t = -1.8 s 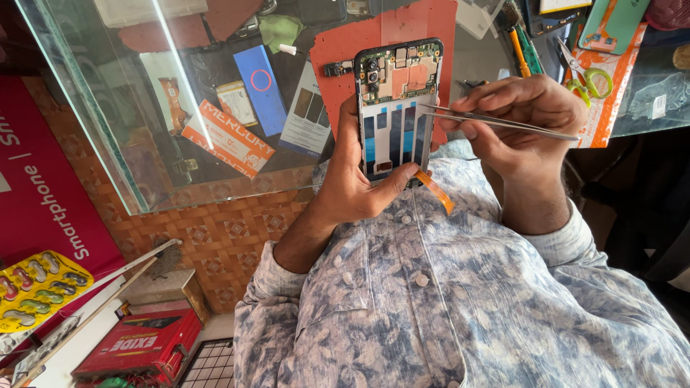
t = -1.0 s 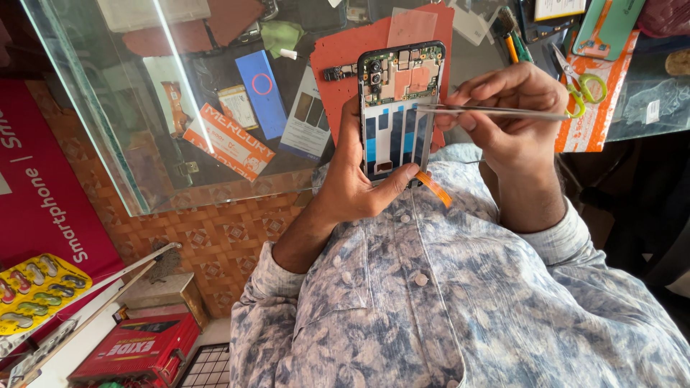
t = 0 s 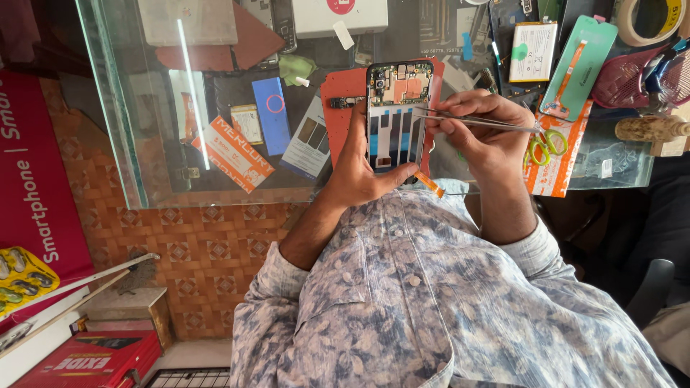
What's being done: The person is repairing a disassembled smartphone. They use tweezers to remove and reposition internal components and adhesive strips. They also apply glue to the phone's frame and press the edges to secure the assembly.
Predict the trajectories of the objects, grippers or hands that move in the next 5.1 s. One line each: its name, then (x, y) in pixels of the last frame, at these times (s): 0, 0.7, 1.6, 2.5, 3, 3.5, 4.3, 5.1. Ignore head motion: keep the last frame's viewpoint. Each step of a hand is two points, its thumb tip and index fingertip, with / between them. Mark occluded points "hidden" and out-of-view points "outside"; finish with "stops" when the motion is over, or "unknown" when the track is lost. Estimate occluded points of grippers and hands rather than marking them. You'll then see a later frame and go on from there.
disassembled smartphone: (397, 116) (395, 113) (397, 120) (396, 109) (395, 110) (385, 105) stops
metal tweezers: (480, 122) (480, 116) (489, 123) (486, 109) (481, 111) (455, 107) (449, 99) (452, 98)
blue and black adhesive strip: (405, 137) (404, 133) (407, 141) (404, 131) (404, 132) (395, 118) stops
orange flex cable: (430, 184) (427, 183) (430, 189) (431, 178) (428, 174) (414, 156) (418, 151) (420, 151)
left hand: (413, 169)/(384, 96) (413, 166)/(385, 96) (418, 174)/(385, 98) (416, 163)/(383, 92) (418, 159)/(386, 92) (406, 141)/(377, 84) (405, 136)/(380, 85) (403, 135)/(380, 85)
right hand: (443, 119)/(452, 109) (448, 120)/(454, 108) (455, 124)/(463, 114) (449, 113)/(454, 100) (438, 114)/(441, 104) (419, 98)/(417, 89) (421, 93)/(427, 86) (423, 91)/(428, 90)

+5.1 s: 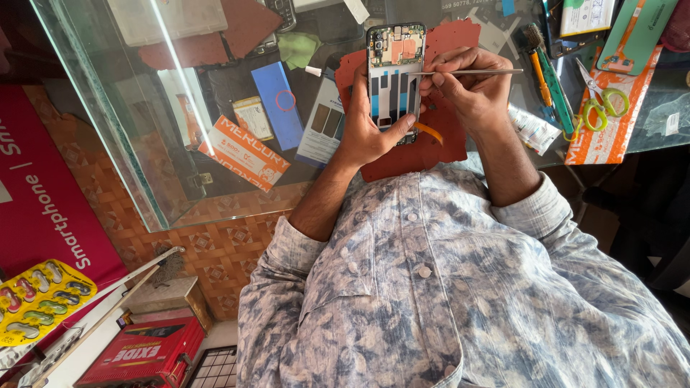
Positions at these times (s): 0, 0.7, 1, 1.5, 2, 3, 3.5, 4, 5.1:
disassembled smartphone: (395, 81) (398, 83) (397, 82) (399, 82) (393, 99) (400, 105) (385, 97) (389, 96) (396, 99)
metal tweezers: (466, 72) (468, 71) (467, 70) (468, 70) (526, 68) (511, 69) (494, 132) (493, 137) (495, 122)
blue and black adhesive strip: (403, 97) (406, 98) (405, 98) (406, 98) (406, 117) (412, 125) (401, 113) (408, 113) (414, 120)
orange flex cable: (430, 131) (434, 132) (434, 131) (434, 132) (424, 158) (415, 179) (433, 162) (446, 167) (443, 178)
left hand: (412, 115)/(387, 60) (414, 115)/(390, 62) (414, 114)/(390, 61) (414, 114)/(392, 60) (401, 94)/(395, 77) (408, 94)/(403, 77) (394, 87)/(379, 63) (398, 127)/(370, 78) (402, 136)/(377, 75)
right hand: (434, 66)/(439, 64) (435, 71)/(440, 67) (438, 76)/(444, 72) (439, 75)/(446, 71) (515, 59)/(489, 81) (505, 75)/(482, 74) (452, 127)/(472, 119) (452, 132)/(469, 123) (455, 127)/(466, 121)

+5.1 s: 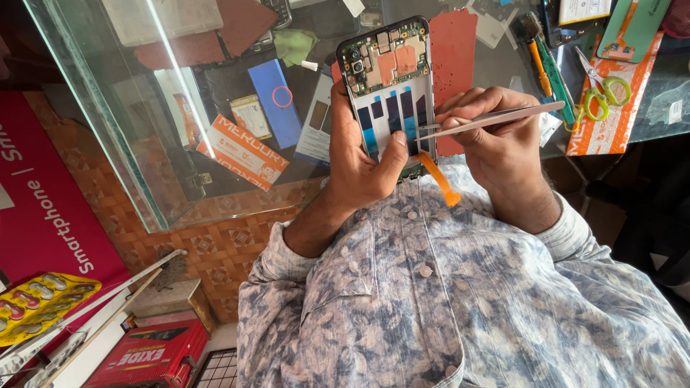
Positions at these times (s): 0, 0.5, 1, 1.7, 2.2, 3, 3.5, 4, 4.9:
disassembled smartphone: (389, 99) (391, 99) (393, 101) (395, 102) (392, 99) (407, 100) (409, 101) (408, 102) (409, 107)
metal tweezers: (489, 120) (491, 118) (490, 116) (493, 113) (524, 110) (466, 103) (459, 106) (461, 102) (471, 104)
blue and black adhesive strip: (409, 120) (410, 120) (412, 122) (414, 121) (415, 111) (434, 99) (430, 100) (435, 93) (442, 95)
orange flex cable: (439, 177) (447, 173) (445, 176) (448, 178) (445, 171) (452, 167) (456, 168) (453, 170) (442, 182)
left hand: (397, 136)/(370, 75) (397, 136)/(371, 79) (398, 140)/(372, 80) (400, 138)/(375, 79) (410, 121)/(381, 73) (415, 125)/(392, 72) (416, 126)/(397, 74) (415, 127)/(398, 77) (420, 120)/(398, 72)
right hand: (450, 125)/(461, 119) (457, 126)/(464, 116) (462, 126)/(463, 113) (462, 124)/(469, 112) (496, 102)/(489, 102) (433, 101)/(442, 98) (433, 98)/(444, 94) (438, 95)/(447, 96) (446, 92)/(458, 92)

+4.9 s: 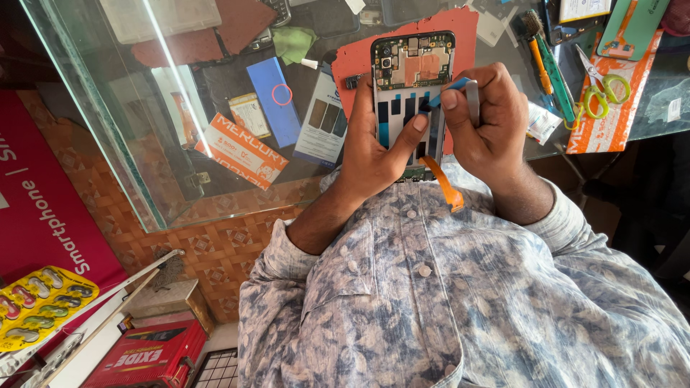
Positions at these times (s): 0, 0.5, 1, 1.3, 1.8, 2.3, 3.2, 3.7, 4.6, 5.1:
disassembled smartphone: (411, 106) (411, 104) (417, 103) (415, 100) (410, 94) (415, 97) (406, 93) (411, 93) (416, 104) (392, 109)
metal tweezers: (473, 102) (476, 98) (501, 79) (502, 87) (445, 153) (448, 157) (476, 163) (449, 162) (608, 104) (531, 70)
blue and black adhesive strip: (444, 94) (445, 91) (453, 89) (454, 91) (434, 128) (448, 126) (424, 121) (427, 124) (561, 72) (514, 57)
orange flex cable: (443, 181) (448, 176) (454, 179) (450, 175) (444, 180) (450, 183) (454, 175) (450, 179) (451, 182) (400, 179)
left hand: (421, 119)/(400, 70) (409, 124)/(399, 75) (409, 138)/(396, 70) (407, 135)/(396, 76) (408, 126)/(395, 80) (414, 123)/(401, 86) (404, 134)/(390, 76) (413, 126)/(396, 75) (415, 130)/(406, 81) (407, 114)/(390, 79)
right hand: (448, 91)/(461, 90) (451, 88)/(460, 91) (463, 84)/(466, 80) (465, 91)/(469, 89) (427, 133)/(432, 115) (432, 120)/(442, 112) (444, 141)/(453, 116) (436, 134)/(431, 116) (554, 70)/(568, 69) (519, 52)/(522, 61)

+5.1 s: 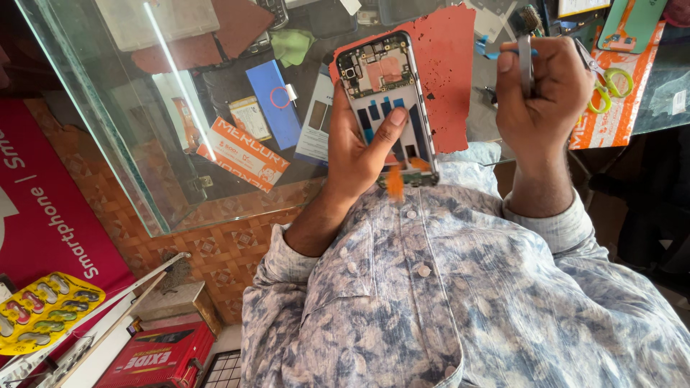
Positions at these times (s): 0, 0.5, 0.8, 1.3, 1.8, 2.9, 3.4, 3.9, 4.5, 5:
disassembled smartphone: (386, 110) (379, 102) (394, 105) (405, 111) (412, 103) (416, 99) (418, 99) (419, 96) (431, 106) (423, 119)
metal tweezers: (525, 67) (504, 34) (560, 45) (512, 107) (499, 132) (485, 136) (482, 129) (488, 119) (511, 113) (516, 124)
blue and black adhesive strip: (507, 54) (487, 42) (476, 35) stops
orange flex cable: (397, 179) (412, 153) (427, 162) (426, 148) (448, 141) (443, 144) (436, 136) (433, 131) (440, 127) (436, 141)
left hand: (402, 114)/(384, 80) (379, 108)/(361, 56) (406, 146)/(380, 61) (407, 136)/(385, 72) (404, 143)/(383, 56) (408, 140)/(389, 60) (412, 142)/(390, 61) (430, 143)/(394, 60) (431, 149)/(408, 74) (423, 120)/(411, 85)
right hand: (512, 49)/(515, 58) (514, 35)/(511, 6) (534, 38)/(530, 24) (469, 114)/(464, 94) (439, 144)/(450, 108) (433, 134)/(447, 127) (432, 123)/(440, 117) (435, 119)/(443, 110) (444, 105)/(462, 96) (449, 108)/(457, 102)

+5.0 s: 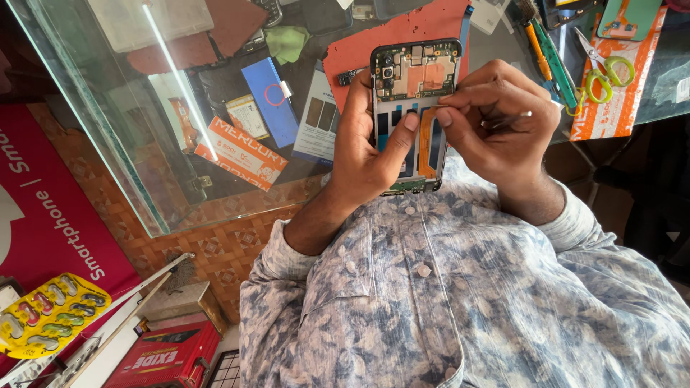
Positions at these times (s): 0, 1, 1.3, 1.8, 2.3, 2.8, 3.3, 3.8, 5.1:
left hand: (413, 117)/(401, 82) (418, 128)/(400, 79) (411, 128)/(397, 71) (403, 123)/(391, 60) stops
right hand: (440, 103)/(448, 97) (444, 110)/(463, 101) (445, 106)/(457, 97) (458, 98)/(453, 91) (459, 100)/(452, 90) (447, 103)/(453, 92) (440, 105)/(458, 98) (440, 108)/(460, 101) (446, 115)/(458, 95)

